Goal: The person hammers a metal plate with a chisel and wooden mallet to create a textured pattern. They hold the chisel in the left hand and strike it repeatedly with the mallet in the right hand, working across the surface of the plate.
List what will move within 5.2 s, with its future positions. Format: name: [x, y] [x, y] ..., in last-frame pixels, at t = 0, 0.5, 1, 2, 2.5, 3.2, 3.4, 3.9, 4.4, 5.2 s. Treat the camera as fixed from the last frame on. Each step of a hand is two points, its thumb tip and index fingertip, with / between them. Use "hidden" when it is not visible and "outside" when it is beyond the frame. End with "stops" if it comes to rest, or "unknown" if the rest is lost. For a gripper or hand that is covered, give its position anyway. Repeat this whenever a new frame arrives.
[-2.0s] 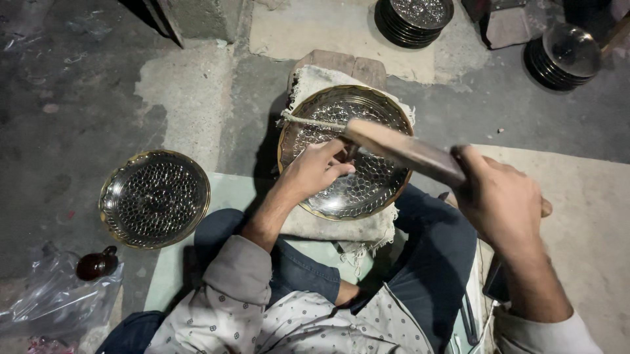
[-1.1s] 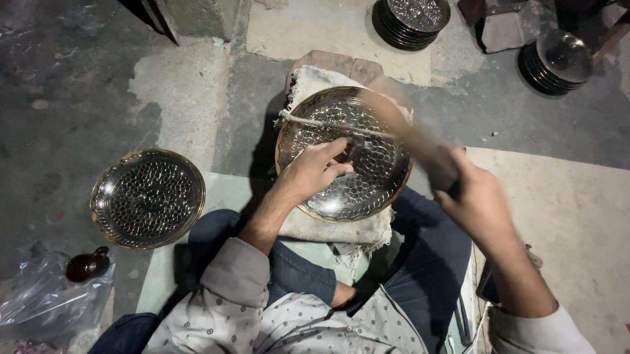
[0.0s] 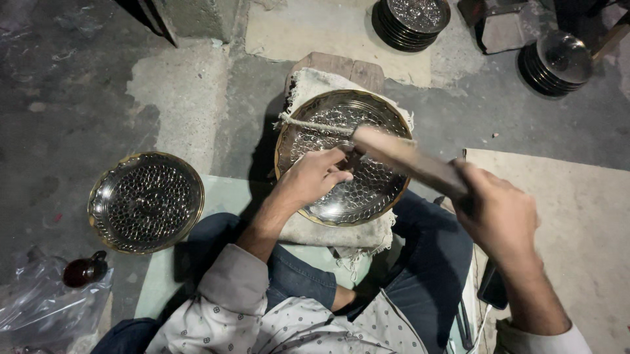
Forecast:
wooden mallet: [429, 171] [440, 224] [433, 169] [391, 173] [395, 181] [434, 191] [447, 199] [441, 200] [419, 201] [419, 196]
small metal chisel: [351, 158] [362, 149] [346, 132] [328, 139] [333, 146] [355, 148] [376, 167] [375, 176] [360, 173] [354, 166]
left hand: [353, 176]/[352, 153] [354, 165]/[366, 137] [334, 149]/[347, 125] [314, 154]/[329, 134] [322, 158]/[337, 138] [348, 166]/[355, 142] [366, 183]/[375, 158] [367, 195]/[376, 169] [349, 191]/[360, 167] [343, 183]/[353, 160]
right hand: [453, 197]/[455, 162] [411, 251]/[429, 228] [397, 186]/[433, 163] [377, 204]/[398, 171] [380, 209]/[402, 176] [422, 224]/[453, 192] [456, 232]/[472, 203] [447, 240]/[465, 196] [433, 243]/[442, 200] [434, 236]/[444, 199]

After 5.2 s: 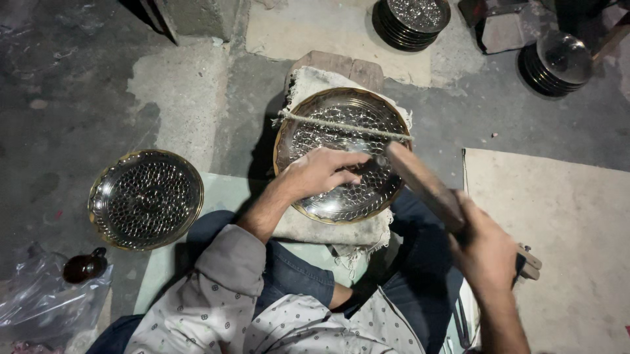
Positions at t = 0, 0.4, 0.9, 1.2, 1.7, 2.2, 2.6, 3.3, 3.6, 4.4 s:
wooden mallet: [435, 195] [458, 204] [532, 167] [444, 183] [440, 178] [436, 192] [439, 190] [440, 198] [426, 173] [414, 178]
small metal chisel: [370, 164] [360, 159] [371, 179] [375, 178] [367, 177] [358, 177] [350, 177] [349, 183] stops
left hand: [359, 182]/[369, 158] [361, 182]/[364, 150] [371, 197]/[371, 169] [377, 196]/[378, 169] [362, 196]/[364, 167] [352, 196]/[358, 167] [347, 194]/[350, 165] [351, 205]/[348, 171] [354, 200]/[348, 172] [352, 203]/[347, 180]
right hand: [450, 235]/[460, 198] [453, 245]/[483, 207] [466, 209]/[500, 177] [469, 210]/[468, 175] [454, 227]/[463, 179] [449, 231]/[458, 186] [451, 226]/[462, 184] [460, 234]/[466, 195] [450, 211]/[452, 169] [436, 210]/[438, 169]

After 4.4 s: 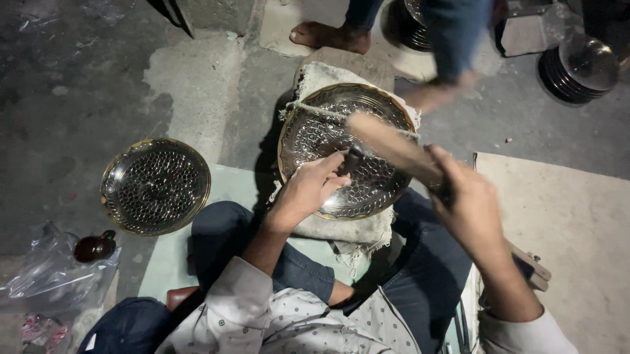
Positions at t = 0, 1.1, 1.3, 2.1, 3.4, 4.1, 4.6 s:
wooden mallet: [411, 159] [416, 173] [407, 177] [388, 138] [385, 144] [395, 165] [389, 123]
small metal chisel: [348, 161] [318, 162] [319, 162] [315, 156] [312, 158] [292, 164] [304, 167]
left hand: [349, 182]/[345, 159] [330, 182]/[324, 158] [324, 183]/[318, 155] [320, 176]/[315, 150] [311, 179]/[314, 149] [305, 178]/[294, 162] [314, 187]/[300, 160]
right hand: [432, 192]/[435, 150] [431, 203]/[432, 163] [424, 188]/[415, 162] [406, 171]/[410, 130] [394, 179]/[401, 136] [411, 178]/[403, 150] [397, 166]/[402, 116]

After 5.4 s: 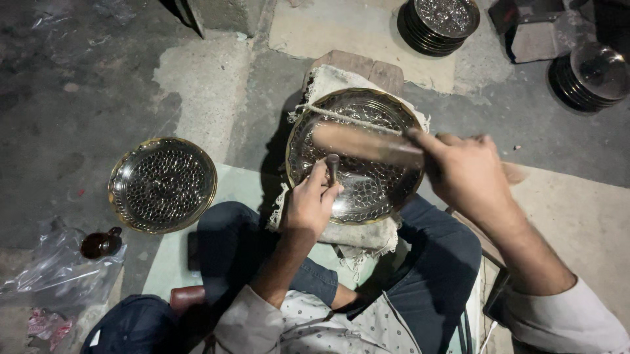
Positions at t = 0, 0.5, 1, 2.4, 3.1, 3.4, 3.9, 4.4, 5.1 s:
wooden mallet: [404, 150] [397, 143] [410, 152] [459, 176] [448, 194] [447, 196] [456, 210] [493, 187] [460, 180]
small metal chisel: [332, 169] [332, 169] [323, 171] [374, 184] [374, 183] [371, 181] [370, 168] [368, 171] [379, 176]
left hand: [339, 188]/[327, 160] [337, 188]/[327, 158] [332, 191]/[321, 170] [371, 206]/[370, 183] [370, 206]/[371, 181] [369, 203]/[369, 180] [372, 190]/[371, 162] [363, 192]/[370, 164] [371, 194]/[377, 172]
right hand: [425, 161]/[414, 133] [421, 167]/[414, 130] [429, 161]/[420, 135] [453, 212]/[472, 171] [463, 230]/[468, 183] [473, 231]/[469, 189] [463, 254]/[478, 213] [457, 215]/[485, 186] [450, 224]/[472, 177]

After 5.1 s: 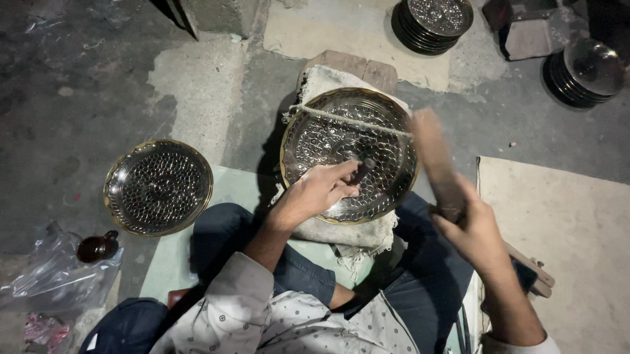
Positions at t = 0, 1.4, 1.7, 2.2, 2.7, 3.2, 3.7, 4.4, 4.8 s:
wooden mallet: [441, 175] [436, 216] [450, 212] [423, 212] [444, 209] [428, 216] [440, 224] [425, 244] [422, 219]
small metal chisel: [362, 172] [354, 173] [364, 179] [361, 179] [363, 183] [363, 185] [360, 186] [344, 156] [343, 167]
left hand: [355, 190]/[360, 168] [345, 194]/[357, 166] [349, 197]/[363, 172] [349, 201]/[361, 175] [347, 202]/[362, 177] [346, 200]/[363, 178] [339, 201]/[357, 180] [336, 180]/[346, 152] [338, 187]/[347, 160]
right hand: [433, 218]/[452, 171] [421, 250]/[447, 209] [436, 248]/[461, 216] [430, 254]/[446, 212] [422, 247]/[452, 209] [423, 256]/[444, 215] [423, 258]/[449, 221] [398, 276]/[427, 246] [416, 260]/[442, 221]

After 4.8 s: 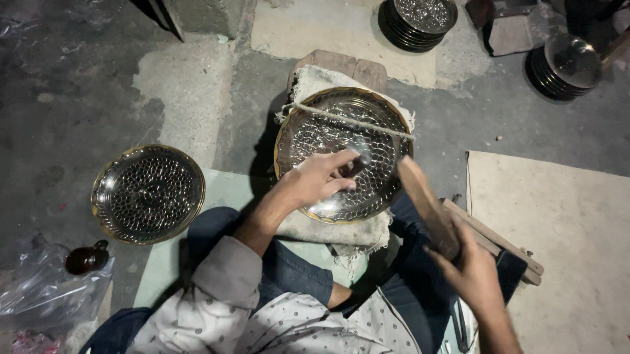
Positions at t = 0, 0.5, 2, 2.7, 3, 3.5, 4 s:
wooden mallet: [433, 214] [434, 170] [417, 191] [444, 205] [534, 173] [448, 180] [447, 183]
small metal chisel: [356, 166] [359, 161] [350, 168] [358, 178] [377, 181] [378, 180] [364, 177]
left hand: [352, 186]/[360, 158] [353, 179]/[361, 151] [342, 184]/[352, 162] [361, 198]/[363, 166] [376, 200]/[376, 172] [376, 200]/[380, 172] [361, 195]/[368, 167]
right hand: [430, 254]/[453, 215] [441, 217]/[447, 169] [432, 233]/[438, 188] [456, 237]/[467, 199] [478, 210]/[506, 178] [469, 219]/[473, 174] [444, 220]/[459, 175]

